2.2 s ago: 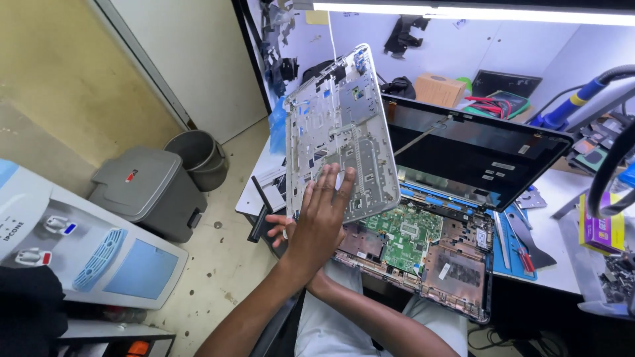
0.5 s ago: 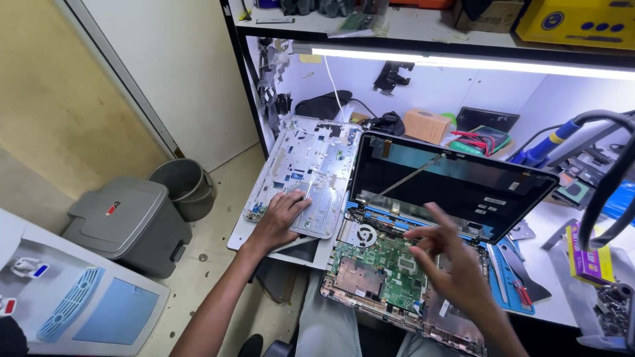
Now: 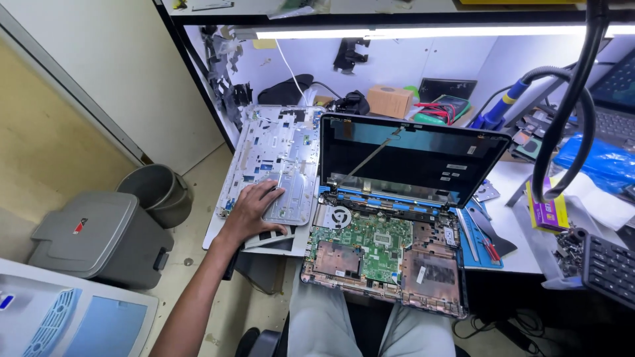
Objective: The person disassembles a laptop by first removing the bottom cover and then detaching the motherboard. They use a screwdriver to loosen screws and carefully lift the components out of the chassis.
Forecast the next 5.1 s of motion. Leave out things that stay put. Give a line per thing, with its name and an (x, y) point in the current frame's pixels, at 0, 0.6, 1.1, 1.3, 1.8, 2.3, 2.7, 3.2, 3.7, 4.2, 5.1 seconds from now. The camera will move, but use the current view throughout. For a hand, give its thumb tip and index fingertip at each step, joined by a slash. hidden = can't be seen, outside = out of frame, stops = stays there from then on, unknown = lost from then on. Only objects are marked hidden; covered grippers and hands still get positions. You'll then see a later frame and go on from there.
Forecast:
metal tweezers: (467, 235) (467, 235) (467, 235) (467, 235) (467, 235) (467, 235) (467, 235) (467, 235) (467, 235) (470, 220) (453, 219)
left hand: (286, 233)/(284, 188) (312, 227)/(313, 217) (312, 245)/(308, 231) (313, 242)/(309, 232) (315, 244)/(312, 233) (317, 252)/(310, 251) (319, 253)/(306, 271) (324, 239)/(315, 245) (376, 215)/(375, 213) (378, 213)/(377, 214) (368, 213)/(375, 212)
right hand: (570, 261)/(582, 244) (441, 320)/(452, 276) (454, 300)/(459, 297) (452, 299)/(464, 297) (468, 304)/(466, 285) (462, 310)/(466, 285) (454, 317)/(461, 289) (401, 221)/(400, 218) (387, 215)/(391, 213) (466, 232)/(470, 233) (463, 240)/(464, 233)

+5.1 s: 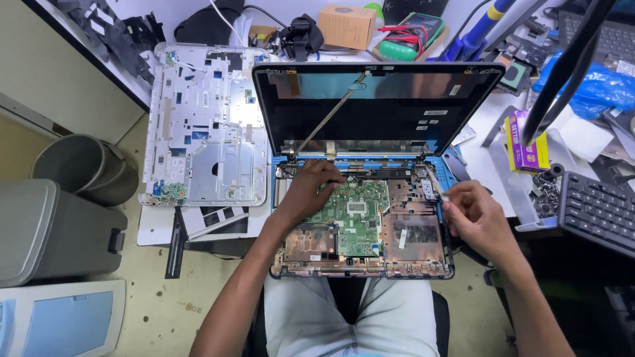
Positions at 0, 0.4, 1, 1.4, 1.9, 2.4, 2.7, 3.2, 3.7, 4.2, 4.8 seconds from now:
metal tweezers: (437, 186) (422, 178) (404, 163) (371, 157) (365, 150) (366, 149) (366, 148) (365, 148) (363, 152) stops
left hand: (336, 183)/(344, 181) (338, 185)/(341, 184) (337, 185)/(341, 184) (348, 177)/(352, 175) stops
right hand: (446, 206)/(446, 198) (400, 177)/(395, 167) (377, 171)/(373, 174) (361, 167)/(359, 168) (356, 167)/(353, 166) (358, 169)/(357, 165) (358, 167)/(357, 167) (359, 166)/(359, 169) (357, 171)/(361, 171) stops

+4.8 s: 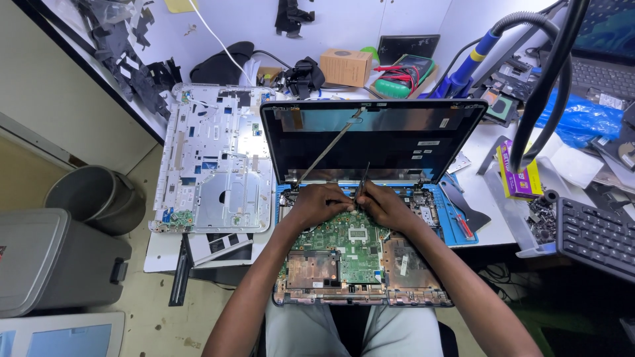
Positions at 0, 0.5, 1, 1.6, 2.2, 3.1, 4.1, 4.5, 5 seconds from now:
metal tweezers: (363, 182) (360, 182) (362, 182) (359, 185) (366, 178) (414, 188) (407, 192) stops
left hand: (351, 205)/(353, 201) (350, 205)/(353, 202) (350, 206)/(353, 202) (350, 206)/(353, 202) (349, 202)/(352, 198) (323, 207)/(326, 204) (338, 210)/(330, 209) (325, 202)/(343, 205) (332, 203)/(341, 207)
right hand: (357, 197)/(361, 201) (355, 200)/(361, 200) (355, 201)/(361, 201) (354, 201)/(360, 202) (358, 197)/(360, 197) (392, 191)/(387, 201) (389, 197)/(384, 206) (391, 196)/(385, 208) (401, 190)/(394, 206)

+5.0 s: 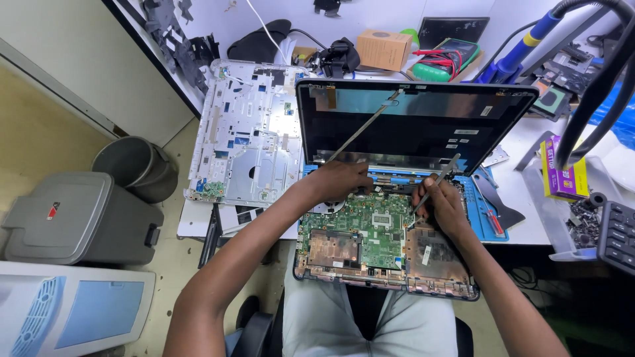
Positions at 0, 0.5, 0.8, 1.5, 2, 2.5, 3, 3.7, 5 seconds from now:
left hand: (356, 187)/(365, 192) (359, 189)/(360, 189) (358, 186)/(360, 186) (347, 195)/(344, 193) (345, 193)/(343, 187) (345, 195)/(345, 186) (342, 192)/(343, 181) (351, 185)/(354, 184) (387, 189)/(391, 190)

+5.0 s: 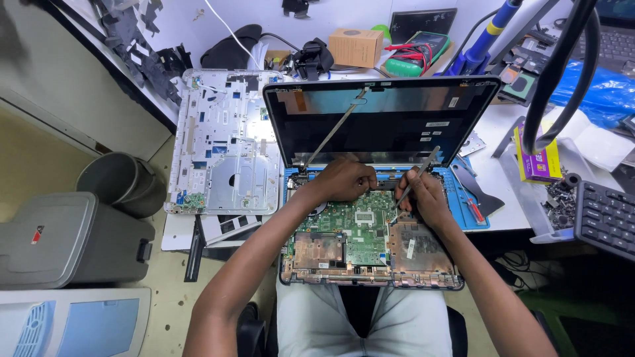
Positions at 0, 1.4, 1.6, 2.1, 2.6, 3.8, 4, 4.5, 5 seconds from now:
metal tweezers: (418, 175) (416, 177) (416, 177) (415, 178) (417, 175) (384, 175) (377, 169) stops
right hand: (410, 171)/(399, 187) (403, 174)/(398, 186) (403, 173)/(398, 187) (398, 176)/(396, 185) (394, 181)/(396, 183) (375, 187)/(373, 184) (370, 183)/(371, 184) stops

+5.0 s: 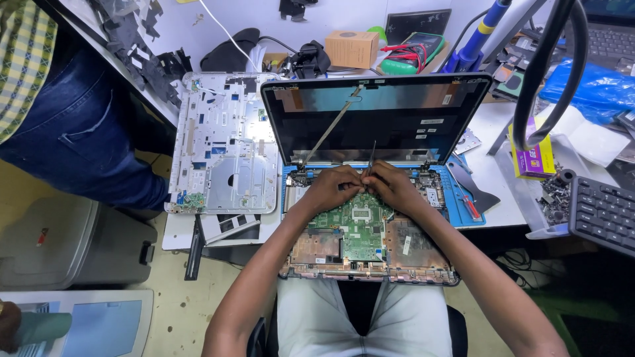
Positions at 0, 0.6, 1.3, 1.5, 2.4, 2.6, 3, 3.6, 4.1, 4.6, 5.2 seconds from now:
metal tweezers: (371, 162) (370, 166) (376, 158) (374, 159) (370, 166) (370, 172) (384, 152) (390, 151) (408, 191) (404, 202) (384, 197)
left hand: (361, 187)/(364, 184) (363, 188)/(364, 184) (362, 185)/(364, 183) (362, 188)/(364, 185) (362, 188)/(364, 185) (362, 186)/(363, 183) (362, 183)/(364, 182) (334, 192)/(338, 189) (292, 218)/(294, 205) (324, 213)/(324, 199) (331, 205)/(327, 195)
right hand: (363, 180)/(368, 185) (360, 181)/(366, 185) (365, 176)/(365, 179) (364, 176)/(364, 179) (363, 181)/(364, 185) (362, 180)/(362, 184) (372, 172)/(368, 172) (379, 170)/(377, 173) (408, 209)/(404, 207) (409, 210)/(404, 198) (390, 215)/(386, 188)

